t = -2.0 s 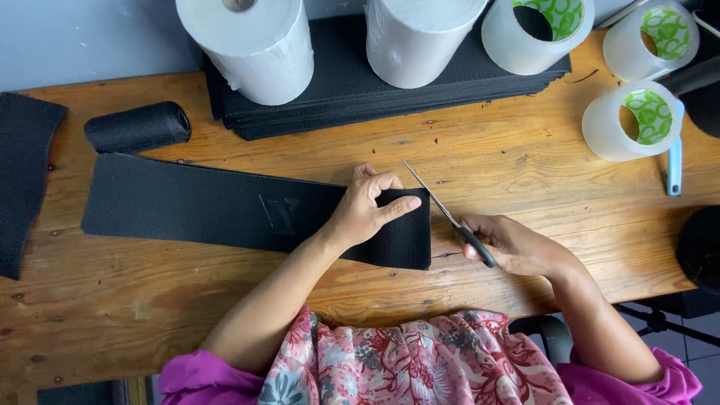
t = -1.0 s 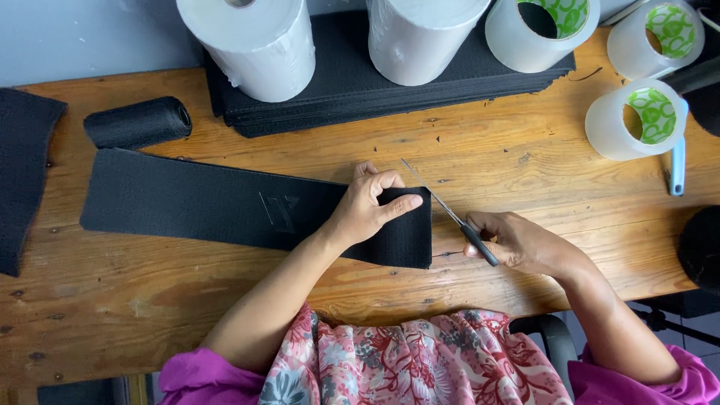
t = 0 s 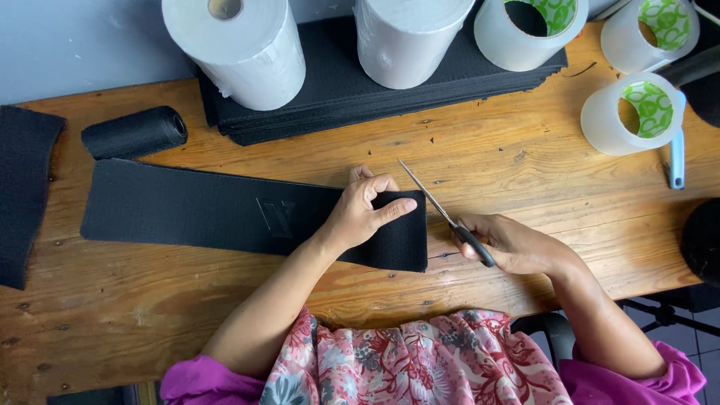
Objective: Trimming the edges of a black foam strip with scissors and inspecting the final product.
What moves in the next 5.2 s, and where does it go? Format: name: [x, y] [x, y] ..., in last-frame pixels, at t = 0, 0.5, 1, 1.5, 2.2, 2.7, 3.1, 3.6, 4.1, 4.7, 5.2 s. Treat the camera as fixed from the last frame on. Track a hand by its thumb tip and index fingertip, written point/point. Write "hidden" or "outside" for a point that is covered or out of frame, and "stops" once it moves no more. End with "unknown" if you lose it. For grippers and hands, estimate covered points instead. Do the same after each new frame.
black-handled scissors: [450, 220] [448, 217] [447, 215] [447, 215] [449, 222] [447, 218] [448, 218] [450, 219] [459, 204] [449, 218] [447, 217]
right hand: [458, 247]/[467, 252] [457, 245]/[467, 250] [454, 246]/[469, 248] [456, 247]/[470, 245] [457, 247]/[465, 252] [458, 248]/[468, 249] [457, 253]/[474, 248] [459, 251]/[478, 248] [466, 237]/[480, 243] [457, 249]/[467, 249] [457, 249]/[470, 251]

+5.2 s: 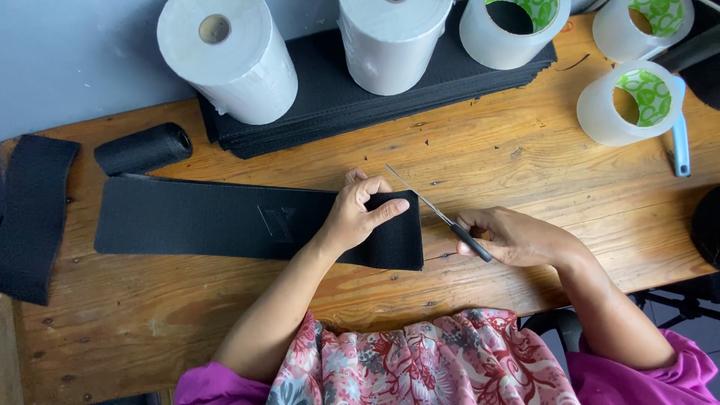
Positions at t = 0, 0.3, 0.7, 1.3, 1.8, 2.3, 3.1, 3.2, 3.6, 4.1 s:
black-handled scissors: [443, 217] [444, 216] [446, 217] [445, 217] [453, 185] [441, 183] [438, 209] stops
right hand: [454, 248]/[469, 249] [455, 245]/[471, 246] [457, 245]/[474, 245] [455, 248]/[476, 245] [458, 212]/[471, 220] [442, 218]/[454, 211] [450, 234]/[462, 234] stops

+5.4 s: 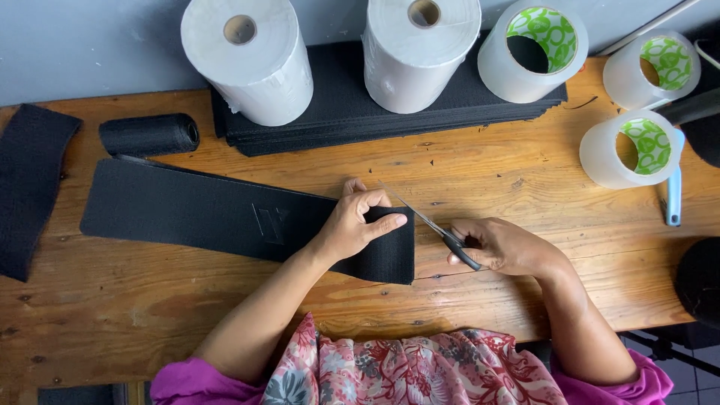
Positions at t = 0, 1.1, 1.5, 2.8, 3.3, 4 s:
black foam strip with logo: [251, 222] [249, 228] [245, 230] [250, 267] [255, 293] [268, 300]
black-handled scissors: [435, 228] [446, 192] [444, 196] [452, 197] stops
left hand: [403, 220]/[383, 224] [399, 214]/[379, 218] [397, 209]/[376, 213] [400, 196]/[381, 204] [377, 181]/[363, 196] [372, 178]/[361, 197]
right hand: [447, 257]/[462, 252] [466, 226]/[485, 195] [466, 225]/[479, 211] [406, 234]/[418, 253] [398, 227]/[410, 246] [399, 216]/[400, 249]

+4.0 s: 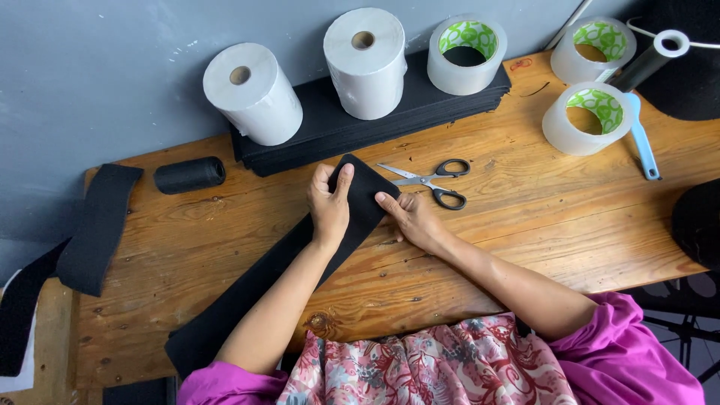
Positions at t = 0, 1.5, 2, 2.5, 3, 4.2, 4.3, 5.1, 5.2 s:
black foam strip with logo: [276, 272] [314, 277] [313, 271] [319, 283] [325, 300] [303, 287] stops
left hand: [348, 166]/[343, 184] [365, 190]/[337, 202] [354, 204]/[331, 162] [341, 342]/[328, 251] [418, 129]/[397, 96] [350, 198]/[316, 214] [349, 200]/[317, 215] [347, 201]/[340, 205] [346, 200]/[340, 205]
right hand: [377, 196]/[384, 226] [381, 194]/[401, 219] [381, 189]/[392, 212] [377, 199]/[404, 218] [374, 218]/[397, 235] [371, 214]/[385, 234] stops

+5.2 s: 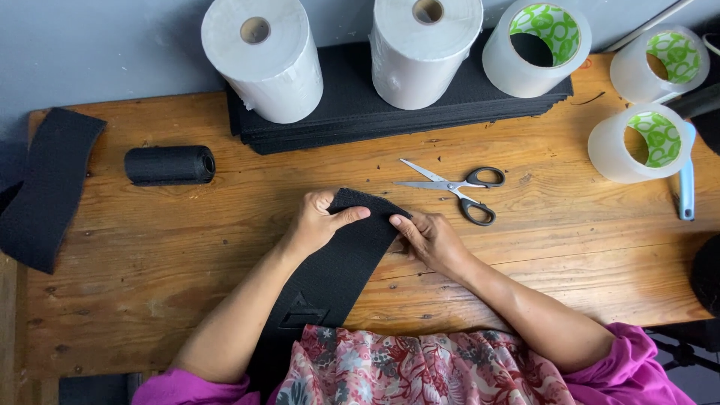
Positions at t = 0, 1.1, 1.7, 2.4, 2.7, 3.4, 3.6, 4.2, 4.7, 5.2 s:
left hand: [370, 211]/[361, 214] [360, 198]/[331, 220] [359, 197]/[334, 220] [357, 196]/[341, 221] [361, 195]/[338, 220] [376, 204]/[362, 212] [375, 207]/[363, 215] [372, 213]/[369, 208] stops
right hand: [396, 219]/[401, 241] [397, 220]/[400, 240] [395, 221]/[399, 242] [395, 220]/[399, 241] [395, 221]/[399, 242] [397, 218]/[401, 238] [393, 221]/[401, 240] [398, 226]/[386, 214] stops

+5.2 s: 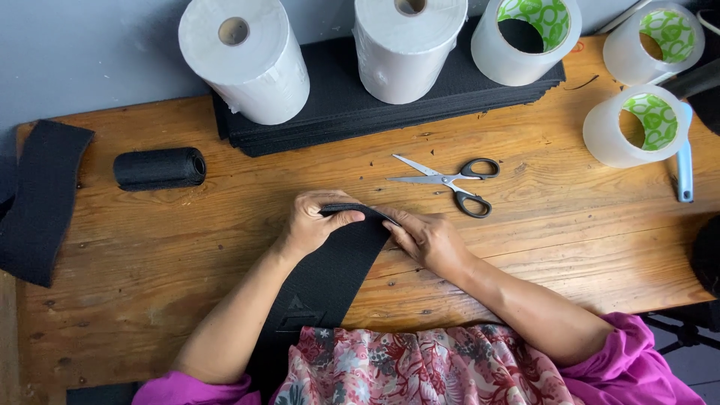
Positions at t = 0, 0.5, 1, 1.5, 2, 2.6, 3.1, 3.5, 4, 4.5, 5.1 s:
left hand: [364, 213]/[361, 209] [362, 211]/[360, 208] [362, 211]/[360, 206] [361, 207]/[355, 212] [365, 196]/[346, 215] [362, 196]/[351, 210] [364, 197]/[352, 211] [368, 196]/[350, 215] [364, 196]/[341, 204] [363, 193]/[334, 216] [359, 198]/[327, 220]
right hand: [391, 226]/[380, 214] [398, 226]/[387, 217] [392, 224]/[379, 211] [395, 213]/[383, 206] [389, 205]/[383, 214] [390, 207]/[387, 221] [392, 208]/[380, 179] [389, 210]/[374, 184] [391, 208]/[383, 185] [390, 207]/[396, 216] [389, 211]/[390, 217]

